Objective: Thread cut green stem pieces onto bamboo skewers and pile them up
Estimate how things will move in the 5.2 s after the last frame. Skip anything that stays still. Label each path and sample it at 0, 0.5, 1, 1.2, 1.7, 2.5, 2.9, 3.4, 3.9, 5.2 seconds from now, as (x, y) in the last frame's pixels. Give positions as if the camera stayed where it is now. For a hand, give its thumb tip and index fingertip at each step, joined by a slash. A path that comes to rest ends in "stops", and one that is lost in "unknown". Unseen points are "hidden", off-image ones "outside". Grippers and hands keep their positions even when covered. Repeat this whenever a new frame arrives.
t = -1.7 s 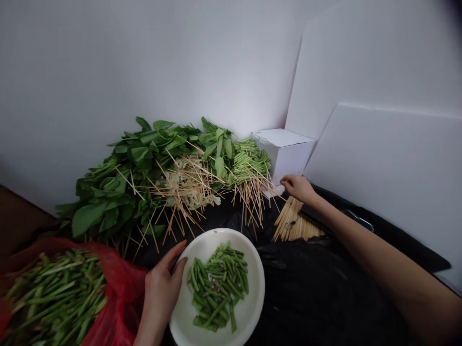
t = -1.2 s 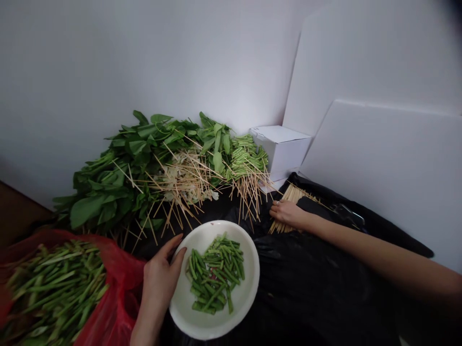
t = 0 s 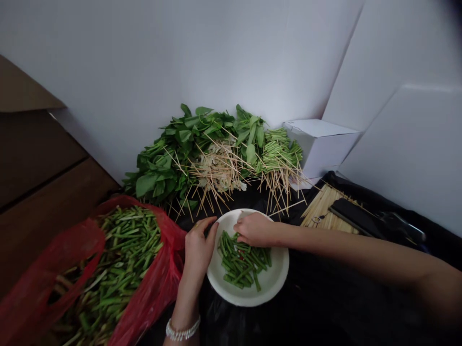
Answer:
bamboo skewer: hidden (272, 219) (271, 216) (255, 217) (287, 217) (293, 221) (286, 229) (280, 230) (284, 236) (283, 226)
pale green stem piece: (235, 236) (231, 227) (229, 223) (222, 226) (221, 226) (226, 228) (230, 220) (227, 225) (231, 224) (251, 217)
left hand: (216, 223)/(218, 219) (237, 234)/(234, 220) (231, 230)/(231, 223) (223, 226)/(224, 217) (222, 228)/(223, 216) (228, 230)/(227, 218) (230, 227)/(227, 218) (229, 228)/(225, 223) (237, 234)/(232, 228) (234, 240)/(240, 238)
right hand: (239, 237)/(242, 234) (235, 227)/(230, 227) (241, 220)/(236, 215) (234, 226)/(227, 206) (249, 227)/(238, 224) (246, 229)/(239, 224) (247, 229)/(240, 223) (258, 231)/(249, 224) (260, 235)/(249, 230) (264, 223)/(254, 219)

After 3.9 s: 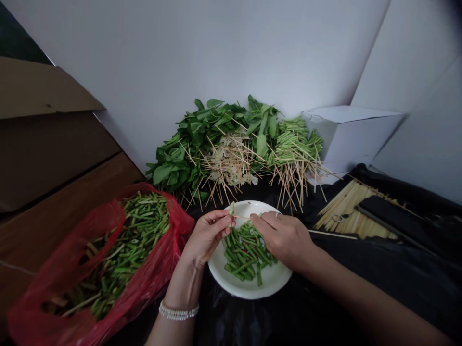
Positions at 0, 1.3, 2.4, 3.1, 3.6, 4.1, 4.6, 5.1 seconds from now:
bamboo skewer: (289, 228) (289, 217) (287, 219) (285, 220) (281, 223) (286, 216) stops
pale green stem piece: (232, 211) (254, 205) (250, 209) (250, 211) (248, 214) (252, 204) (251, 206) (249, 207)
green stem piece: hidden hidden (227, 208) (230, 206) (243, 214) (248, 204) (246, 206) (245, 207)
left hand: (236, 221)/(234, 215) (237, 230)/(243, 229) (227, 209)/(228, 205) (230, 213)/(228, 210) (245, 221)/(243, 218) (236, 232)/(247, 230) (236, 237)/(245, 239) (231, 213)/(230, 207)
right hand: (261, 225)/(251, 219) (267, 212)/(257, 208) (264, 216)/(252, 210) (263, 218)/(254, 214) (258, 222)/(251, 219) (267, 212)/(257, 207) (266, 214)/(255, 209) (265, 215)/(254, 209)

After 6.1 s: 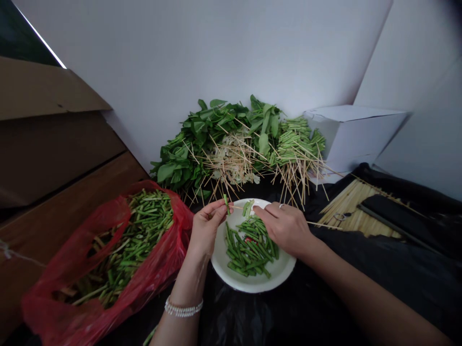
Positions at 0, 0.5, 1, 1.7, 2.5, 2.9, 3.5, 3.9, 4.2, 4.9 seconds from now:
green stem piece: (227, 204) (228, 203) (230, 205) (242, 205) (241, 204) (243, 201) (241, 205) stops
green stem piece: hidden hidden hidden hidden hidden (244, 231) (225, 203) stops
left hand: (229, 207)/(227, 201) (229, 207)/(227, 203) (232, 212)/(230, 207) (230, 224)/(240, 220) (239, 227)/(241, 225) (248, 225)/(250, 215) (229, 208)/(230, 201) (227, 208)/(227, 201) stops

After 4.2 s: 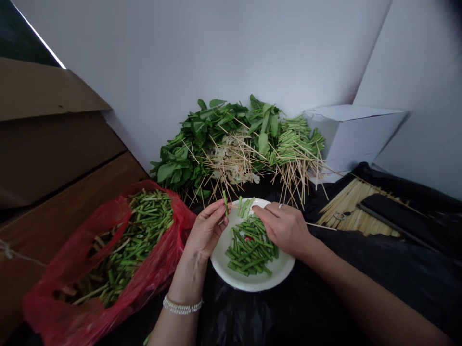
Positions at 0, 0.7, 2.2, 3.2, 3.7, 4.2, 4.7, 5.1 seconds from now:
green stem piece: (245, 208) (245, 209) (246, 212) (251, 200) (248, 204) stops
green stem piece: (240, 206) (240, 207) (242, 211) (247, 199) (243, 203) stops
green stem piece: (226, 204) (227, 203) (239, 211) (244, 198) (240, 203) stops
left hand: (227, 208)/(224, 201) (228, 208)/(225, 202) (240, 214)/(237, 213) (251, 234)/(258, 233) (234, 210)/(230, 203) (231, 209)/(227, 202) stops

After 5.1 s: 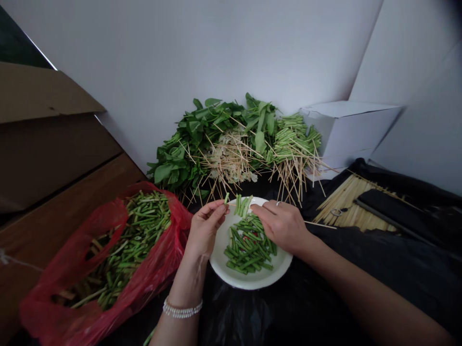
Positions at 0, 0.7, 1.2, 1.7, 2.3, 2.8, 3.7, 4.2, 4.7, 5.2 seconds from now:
bamboo skewer: (279, 214) (277, 218) (275, 218) (276, 214) (277, 214) (278, 214) (280, 216) (278, 218) (277, 218) (273, 205)
pale green stem piece: (248, 206) (247, 209) (247, 211) (249, 205) (249, 204) (250, 203) (248, 206) (247, 209) (246, 210) (246, 193)
green stem piece: (245, 206) (243, 209) (244, 211) (245, 205) (246, 204) (247, 203) (245, 207) (244, 209) (244, 210) (241, 192)
green stem piece: (241, 205) (240, 208) (240, 211) (242, 204) (242, 204) (242, 202) (241, 206) (240, 208) (240, 210) (237, 191)
green stem piece: (238, 205) (237, 208) (237, 211) (239, 203) (239, 203) (239, 201) (238, 206) (237, 209) (237, 209) (233, 190)
green stem piece: (227, 199) (229, 204) (234, 212) (236, 204) (237, 204) (236, 202) (236, 207) (235, 210) (235, 210) (230, 190)
green stem piece: hidden hidden hidden hidden hidden hidden (225, 198) (226, 200) (231, 205) (227, 188)
left hand: (227, 207)/(224, 202) (230, 209)/(228, 208) (235, 213)/(232, 211) (237, 223)/(243, 220) (237, 236)/(243, 236) (236, 215)/(236, 208) (227, 208)/(223, 202) (228, 208)/(224, 204) (234, 211)/(231, 207) (239, 219)/(235, 211)

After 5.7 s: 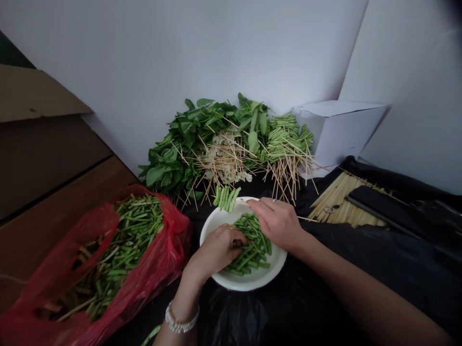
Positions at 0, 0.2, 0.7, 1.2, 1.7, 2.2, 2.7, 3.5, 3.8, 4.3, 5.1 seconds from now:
bamboo skewer: (267, 210) (267, 210) (267, 207) (264, 211) (264, 212) (263, 213) (261, 211) (232, 191) (279, 138) (289, 155) hidden
pale green stem piece: (235, 200) (235, 199) (237, 196) (233, 202) (233, 204) (232, 206) (233, 205) (199, 197) (274, 96) hidden hidden
green stem piece: (231, 200) (231, 199) (233, 196) (229, 202) (229, 204) (228, 206) (229, 205) (194, 199) (273, 89) hidden hidden
green stem piece: (227, 198) (227, 197) (228, 195) (226, 201) (225, 203) (225, 205) (225, 204) (189, 199) (272, 84) hidden hidden
green stem piece: (223, 197) (224, 196) (225, 194) (223, 201) (222, 204) (222, 206) (222, 205) (184, 199) (271, 78) hidden hidden
green stem piece: (220, 197) (221, 196) (222, 194) (220, 201) (219, 204) (219, 206) (219, 205) (180, 200) (270, 74) hidden hidden
green stem piece: (217, 196) (218, 195) (219, 192) (217, 199) (216, 202) (216, 204) (217, 203) (176, 200) (270, 69) hidden hidden
green stem piece: hidden hidden (231, 214) (206, 197) (210, 199) (213, 201) (214, 200) (171, 200) (273, 63) hidden hidden
left hand: (239, 250)/(249, 248) (240, 244)/(249, 245) (234, 219)/(235, 214) (213, 207)/(208, 202) (213, 206)/(210, 201) (214, 207)/(211, 204) (216, 207)/(214, 204) (188, 204)/(184, 197) (205, 209)/(208, 195) (214, 211)/(217, 200) (215, 206)/(220, 205)
right hand: (260, 209)/(248, 204) (260, 209)/(248, 204) (260, 206)/(249, 203) (259, 211)/(247, 206) (257, 212)/(246, 208) (258, 213)/(246, 210) (257, 213)/(245, 210) (278, 188)/(266, 185) (283, 174)/(277, 178) (287, 170)/(283, 171) (261, 197)/(256, 199)

